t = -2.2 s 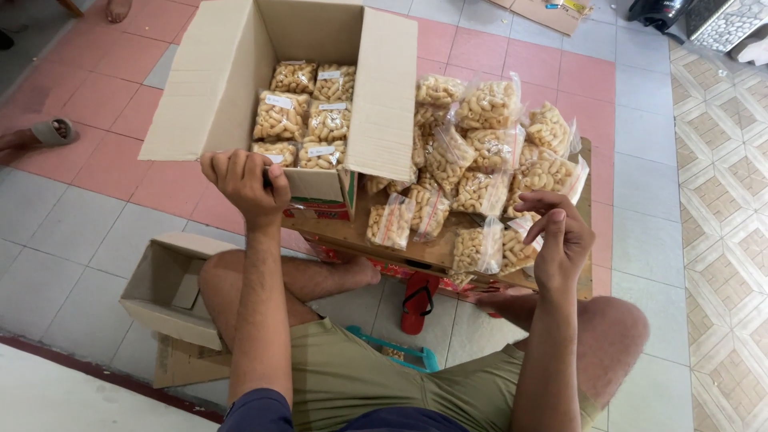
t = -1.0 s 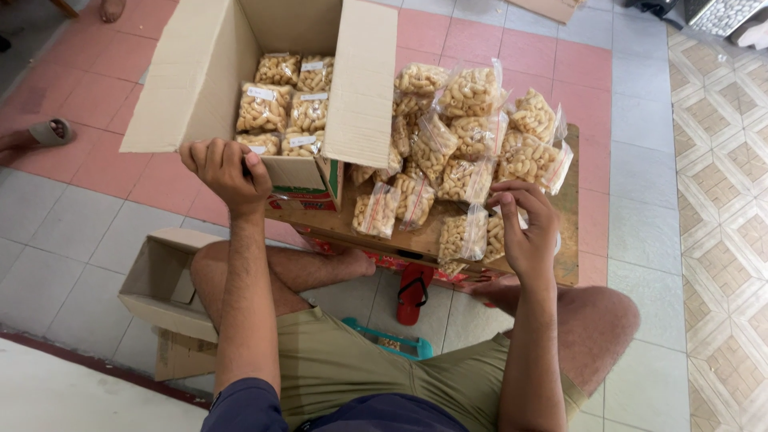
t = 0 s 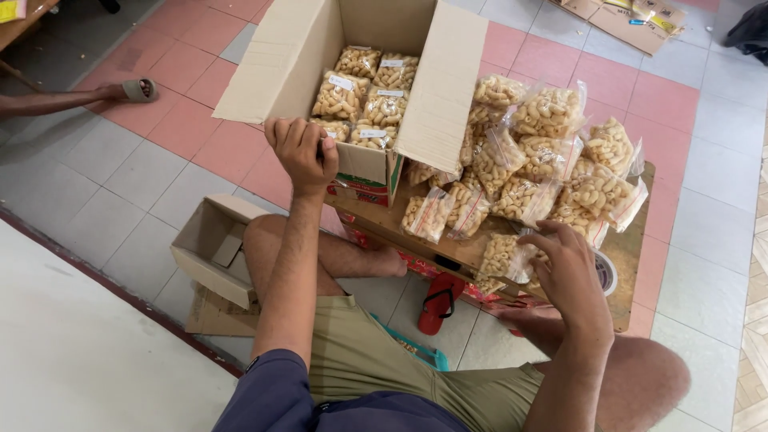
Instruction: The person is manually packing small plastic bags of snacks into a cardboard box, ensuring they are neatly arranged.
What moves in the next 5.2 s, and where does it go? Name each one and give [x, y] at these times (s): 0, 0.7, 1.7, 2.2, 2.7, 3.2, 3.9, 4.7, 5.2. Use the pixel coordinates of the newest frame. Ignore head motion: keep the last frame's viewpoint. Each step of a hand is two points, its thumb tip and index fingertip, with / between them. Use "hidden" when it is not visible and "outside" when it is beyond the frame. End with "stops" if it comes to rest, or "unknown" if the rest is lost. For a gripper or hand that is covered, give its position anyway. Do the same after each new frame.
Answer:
clear zip bag of macaroni snacks: [504, 259] [535, 238] [528, 222] [522, 215] [520, 212] [520, 221] [516, 220] [502, 241] [533, 236]
left hand: [331, 140]/[321, 142] [329, 140]/[323, 144] [497, 238]/[495, 204] [517, 228]/[508, 196] [513, 215]/[512, 215] [520, 237]/[502, 225] [511, 233]/[503, 223] [525, 251]/[518, 226] [532, 264]/[531, 205]
right hand: [532, 265]/[516, 244] [559, 228]/[585, 223] [554, 222]/[549, 212] [519, 238]/[554, 196] [502, 247]/[507, 225] [504, 247]/[533, 205] [479, 260]/[502, 228] [490, 250]/[517, 229] [513, 253]/[572, 219]

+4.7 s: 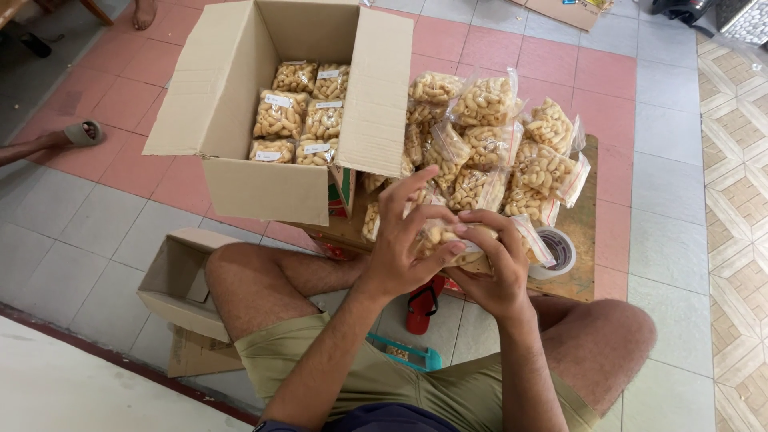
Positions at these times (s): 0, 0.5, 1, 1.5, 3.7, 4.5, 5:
clear zip bag of macaroni snacks: [449, 238] [477, 227] [455, 225] [437, 235] hidden [339, 75] [339, 75]
left hand: [465, 245]/[456, 222] [477, 257]/[465, 199] [441, 238]/[453, 196] [429, 246]/[429, 201] [289, 170]/[285, 161] [298, 177]/[283, 173] [292, 174]/[276, 174]
right hand: [438, 248]/[456, 225] [456, 249]/[506, 207] [445, 249]/[467, 203] [430, 260]/[449, 215] unknown

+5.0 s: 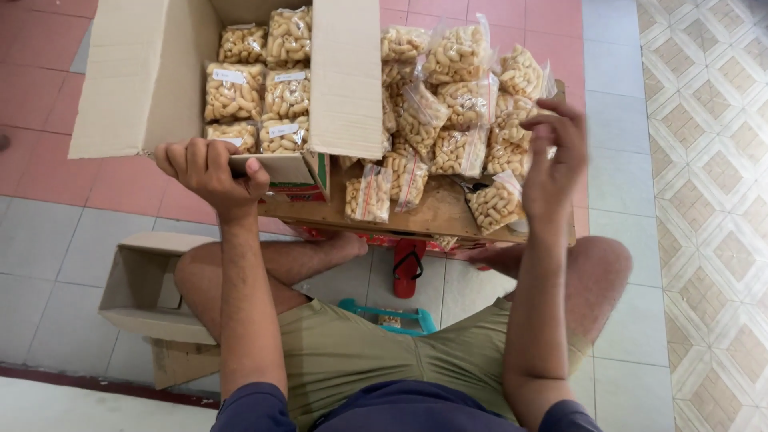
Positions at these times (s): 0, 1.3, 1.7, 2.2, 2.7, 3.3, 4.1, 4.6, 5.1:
clear zip bag of macaroni snacks: [468, 102] [520, 127] [512, 130] [497, 136] [494, 135] [490, 135] [481, 140] [458, 165] [413, 169]
left hand: [253, 164]/[233, 165] [242, 159]/[220, 160] [243, 160]/[219, 161] [242, 160]/[220, 163] [243, 161]/[221, 163] [244, 161]/[221, 163] [239, 166]/[224, 166] [246, 180]/[227, 174] [253, 153]/[249, 149]
right hand: [540, 127]/[520, 132] [546, 142]/[561, 115] [544, 145]/[549, 119] [536, 146]/[535, 123] [532, 148]/[528, 124] [527, 148]/[524, 124] [515, 151]/[511, 131] [486, 175]/[481, 157] [432, 171]/[429, 159]

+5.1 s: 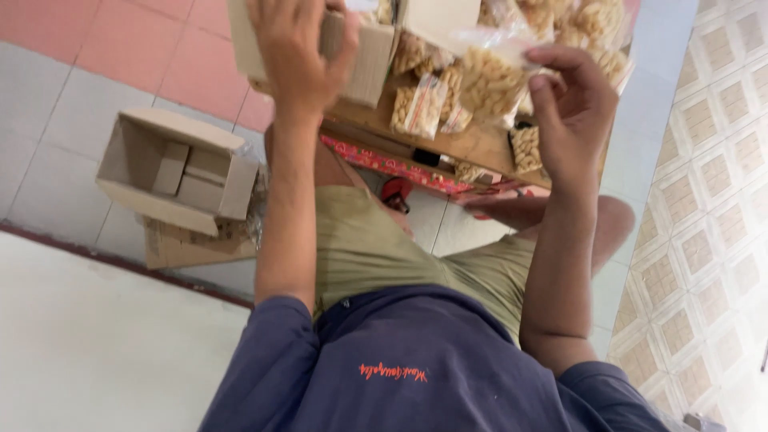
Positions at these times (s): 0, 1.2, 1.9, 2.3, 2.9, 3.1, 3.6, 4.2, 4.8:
clear zip bag of macaroni snacks: [492, 77] [513, 113] [507, 102] [486, 106] [468, 108] [476, 104] [468, 125] [485, 143] [486, 117]
left hand: [351, 10]/[341, 7] [503, 100]/[509, 85] [486, 95]/[484, 99] [476, 88]/[475, 97] [464, 92]/[427, 29] [459, 100]/[464, 84] [445, 103]/[440, 126] [473, 155]/[470, 93] [475, 152]/[471, 74]
right hand: [533, 71]/[535, 58] [541, 107]/[510, 96] [543, 104]/[509, 130] [515, 100]/[487, 98] [445, 136]/[465, 102] [463, 126]/[484, 96] [428, 158]/[468, 95] [451, 157]/[483, 119] [528, 107]/[500, 97]

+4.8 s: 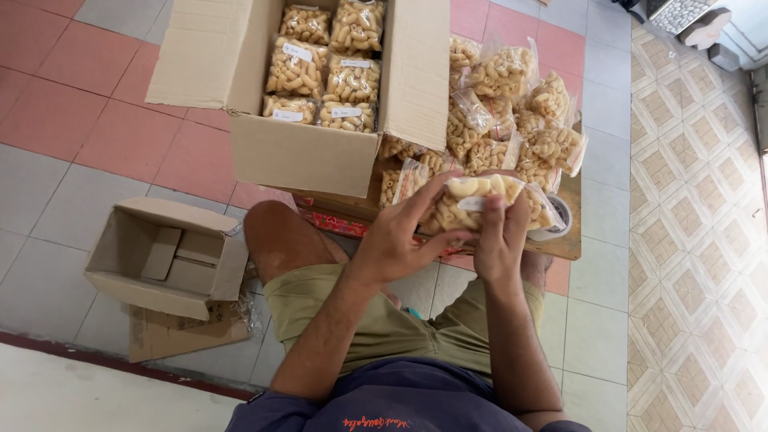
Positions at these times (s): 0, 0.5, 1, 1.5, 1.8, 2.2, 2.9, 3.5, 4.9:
clear zip bag of macaroni snacks: [470, 204] [441, 187] [419, 183] [406, 194] [389, 156] outside [299, 9] outside [334, 20]
left hand: [465, 236]/[453, 172] [434, 217]/[420, 158] [423, 213]/[404, 149] [412, 225]/[394, 149] [400, 194]/[365, 108] [366, 126]/[332, 121] [352, 117]/[330, 128] [350, 120]/[329, 131] [482, 130]/[462, 141]
right hand: [507, 194]/[480, 182] [466, 188]/[472, 166] [436, 195]/[470, 140] [421, 215]/[415, 166] [414, 183]/[408, 127] outside [294, 6]/outside outside [708, 217]/[701, 214]

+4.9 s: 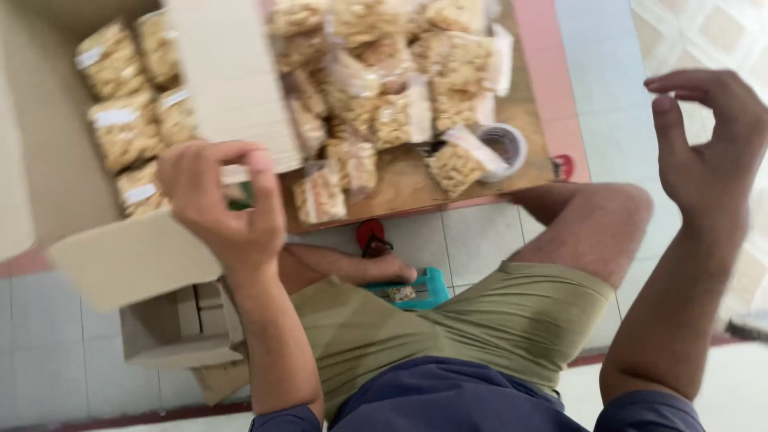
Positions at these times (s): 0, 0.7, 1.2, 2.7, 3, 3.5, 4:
clear zip bag of macaroni snacks: hidden [490, 104] [490, 104] [554, 15] [453, 122] [356, 131] [354, 132]
left hand: [252, 156]/[262, 162] [530, 138]/[531, 94] [521, 137]/[504, 113] [480, 107]/[502, 91] [401, 149]/[378, 91] [320, 178]/[307, 152] [313, 169]/[305, 138]
right hand: [664, 87]/[655, 85] [571, 75]/[569, 77] [487, 116]/[488, 100] outside/[644, 22] [480, 89]/[504, 107] [351, 159]/[360, 109] [343, 164]/[384, 67]

